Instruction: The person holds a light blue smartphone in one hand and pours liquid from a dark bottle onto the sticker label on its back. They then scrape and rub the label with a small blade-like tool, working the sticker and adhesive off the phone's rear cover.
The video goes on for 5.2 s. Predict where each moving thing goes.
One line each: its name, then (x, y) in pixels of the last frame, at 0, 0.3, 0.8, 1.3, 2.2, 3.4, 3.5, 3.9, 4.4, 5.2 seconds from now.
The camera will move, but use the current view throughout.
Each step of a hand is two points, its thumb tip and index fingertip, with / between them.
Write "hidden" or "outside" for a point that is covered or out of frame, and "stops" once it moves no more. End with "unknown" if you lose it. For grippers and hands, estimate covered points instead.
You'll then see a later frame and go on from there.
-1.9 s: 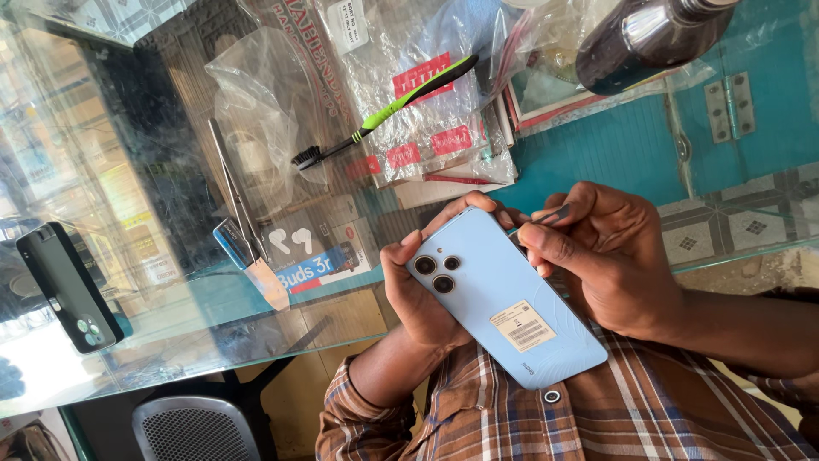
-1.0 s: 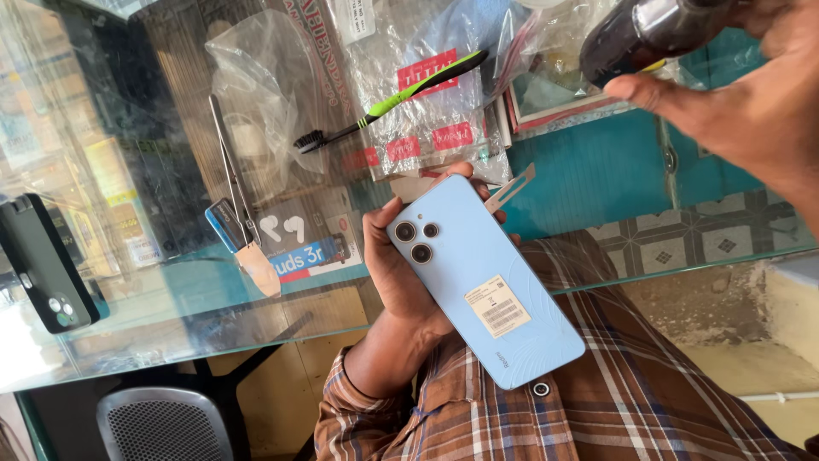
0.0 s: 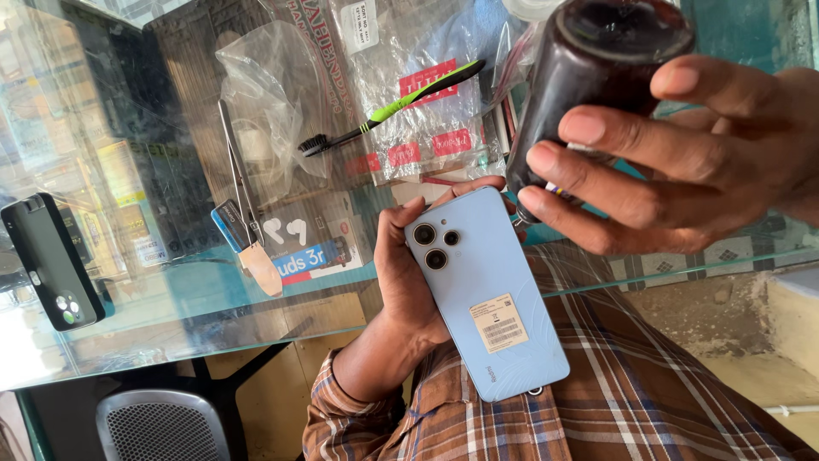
light blue smartphone: (486, 293) (485, 291) (487, 293) (521, 281) (450, 322) (451, 330) (451, 331) (453, 330) (452, 329) (469, 283)
small metal scalpel blade: (520, 222) (533, 217) (558, 208) (584, 200) (518, 269) (528, 279) (528, 279) (515, 280) (509, 278) (515, 212)
dark brown bottle: (592, 100) (583, 108) (584, 99) (686, 58) (616, 108) (591, 130) (591, 130) (595, 128) (585, 132) (668, 36)
left hand: (410, 198)/(497, 178) (409, 197)/(492, 179) (411, 200)/(493, 183) (429, 195)/(532, 181) (352, 211)/(508, 203) (342, 224)/(499, 240) (341, 226)/(499, 239) (343, 226)/(496, 237) (341, 226)/(491, 239) (363, 220)/(479, 204)
right hand: (565, 149)/(538, 183) (565, 196)/(532, 201) (569, 168)/(534, 187) (661, 87)/(671, 7) (600, 145)/(570, 178) (577, 151)/(534, 206) (577, 143)/(532, 209) (586, 150)/(541, 212) (568, 166)/(541, 191) (636, 180)/(689, 112)

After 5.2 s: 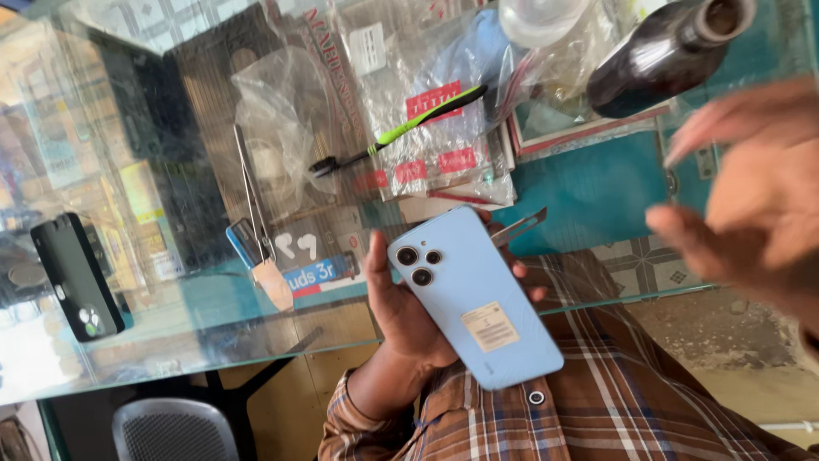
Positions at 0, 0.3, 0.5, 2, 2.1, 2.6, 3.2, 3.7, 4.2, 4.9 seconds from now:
light blue smartphone: (475, 297) (487, 296) (488, 296) (493, 298) (497, 297) (515, 289) (503, 293) stops
small metal scalpel blade: (520, 227) (538, 229) (539, 228) (542, 231) (547, 224) (570, 211) (554, 217) (546, 222) (548, 209) (547, 217)
left hand: (371, 235)/(485, 219) (387, 233)/(507, 222) (394, 232)/(503, 216) (402, 229)/(509, 216) (408, 225)/(516, 216) (426, 218)/(534, 213) (417, 223)/(527, 215) (405, 230)/(513, 213) (412, 227)/(517, 216) (412, 229)/(512, 229)
right hand: (639, 197)/(690, 131) (559, 255)/(544, 226) (542, 252)/(530, 240) (541, 243)/(545, 238) (547, 238)/(549, 230) (566, 222)/(574, 218) (550, 229)/(558, 223) (542, 233)/(549, 227) (546, 224)/(556, 221) (541, 237)/(543, 231)

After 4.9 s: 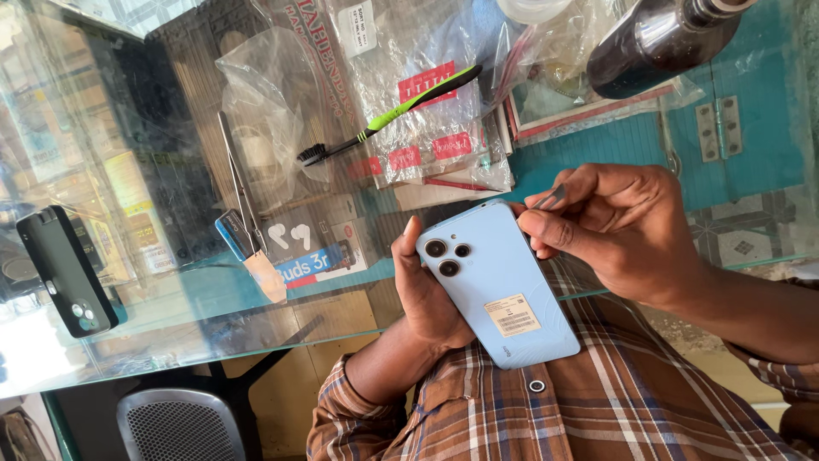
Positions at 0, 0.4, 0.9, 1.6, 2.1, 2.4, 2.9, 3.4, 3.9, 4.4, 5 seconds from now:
light blue smartphone: (498, 283) (492, 284) (492, 285) (500, 285) (499, 284) (502, 283) (483, 270) (464, 276) (462, 272) (464, 267) (493, 291)
small metal scalpel blade: (545, 202) (553, 233) (558, 240) (558, 198) (559, 212) (563, 207) (499, 186) (461, 198) (476, 193) (478, 184) (552, 202)
left hand: (407, 217)/(510, 215) (392, 220)/(506, 224) (392, 223)/(506, 223) (402, 226)/(506, 222) (401, 227)/(511, 216) (410, 225)/(518, 214) (369, 225)/(496, 214) (342, 286)/(424, 218) (347, 292)/(424, 216) (351, 287)/(425, 214) (393, 200)/(512, 205)
right hand: (539, 223)/(541, 218) (549, 251)/(559, 247) (553, 256)/(563, 250) (546, 214)/(564, 209) (550, 223)/(557, 217) (549, 219)/(563, 218) (549, 217)/(536, 186) (519, 270)/(510, 252) (523, 259)/(513, 242) (516, 242)/(515, 241) (636, 211)/(628, 160)

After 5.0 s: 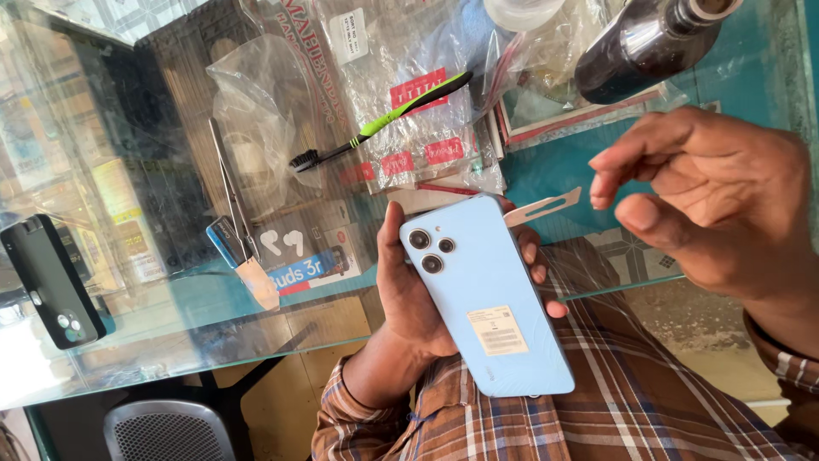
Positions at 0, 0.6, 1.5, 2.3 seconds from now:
light blue smartphone: (488, 295) (489, 282) (471, 236) (483, 276)
small metal scalpel blade: (544, 206) (530, 185) (465, 131) (563, 180)
dark brown bottle: (651, 46) (651, 46) (651, 46) (666, 62)
left hand: (387, 206)/(505, 209) (380, 210)/(502, 219) (359, 242)/(464, 178) (369, 218)/(511, 201)
right hand: (627, 214)/(617, 164) (725, 204)/(720, 166) (506, 319)/(531, 228) (627, 91)/(687, 19)

